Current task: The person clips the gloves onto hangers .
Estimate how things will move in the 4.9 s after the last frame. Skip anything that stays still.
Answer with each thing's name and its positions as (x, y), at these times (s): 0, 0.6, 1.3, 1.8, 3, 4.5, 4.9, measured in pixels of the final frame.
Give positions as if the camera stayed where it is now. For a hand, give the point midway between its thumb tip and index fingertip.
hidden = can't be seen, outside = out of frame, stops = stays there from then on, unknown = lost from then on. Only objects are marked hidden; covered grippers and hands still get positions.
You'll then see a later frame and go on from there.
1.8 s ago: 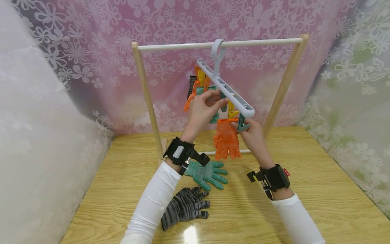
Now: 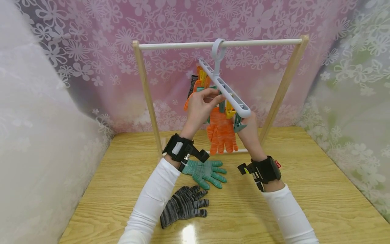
green knit glove: (205, 172) (205, 172) (205, 172) (205, 172) (205, 172) (224, 174) (231, 180)
left hand: (226, 96) (226, 97) (223, 107) (220, 104) (229, 109) (222, 112) (223, 112)
right hand: (236, 116) (235, 109) (235, 114) (231, 122) (218, 157) (233, 181) (240, 186)

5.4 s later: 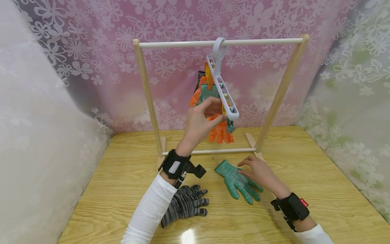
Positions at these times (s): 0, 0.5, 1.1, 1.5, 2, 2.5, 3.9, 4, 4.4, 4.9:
green knit glove: (236, 180) (237, 180) (236, 179) (236, 175) (232, 166) (233, 161) (234, 141) stops
left hand: (228, 111) (235, 111) (238, 111) (238, 111) (237, 112) (235, 112) (233, 109) (233, 109) (233, 109) (236, 112)
right hand: (241, 170) (227, 162) (225, 166) (226, 159) (226, 150) (230, 143) (241, 122) (242, 121) (243, 116) (245, 116)

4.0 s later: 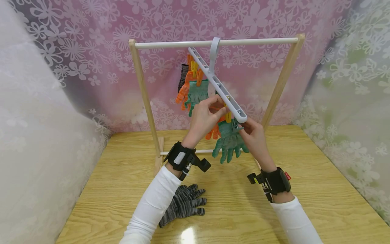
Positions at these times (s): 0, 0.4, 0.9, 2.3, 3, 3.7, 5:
green knit glove: (230, 140) (229, 139) (231, 140) (242, 128) (239, 129) stops
black and gray knit glove: (182, 203) (182, 203) (182, 203) (182, 203) (182, 203) (183, 200) (200, 174)
left hand: (230, 108) (230, 108) (232, 111) (233, 129) (205, 145) (181, 186) (193, 183)
right hand: (239, 120) (240, 116) (242, 115) (257, 115) (252, 113) stops

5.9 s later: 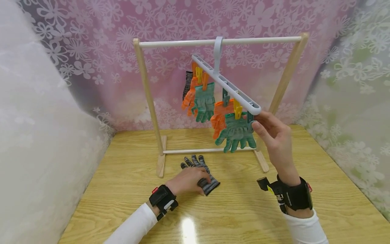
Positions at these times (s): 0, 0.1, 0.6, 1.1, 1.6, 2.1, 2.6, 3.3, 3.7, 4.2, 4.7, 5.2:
black and gray knit glove: (202, 175) (202, 175) (202, 176) (202, 180) (209, 180) (218, 174) (226, 166) (231, 154) (230, 154) (230, 153) (234, 149) (237, 147)
left hand: (211, 189) (211, 189) (214, 184) (213, 186) (223, 174) (229, 161) (233, 147) (234, 137) (234, 134) (236, 131) (236, 128) (239, 130)
right hand: (254, 117) (254, 118) (254, 118) (252, 120) (250, 121) (248, 121) (244, 121) (244, 119) (244, 119) (245, 117) (247, 116) (249, 120)

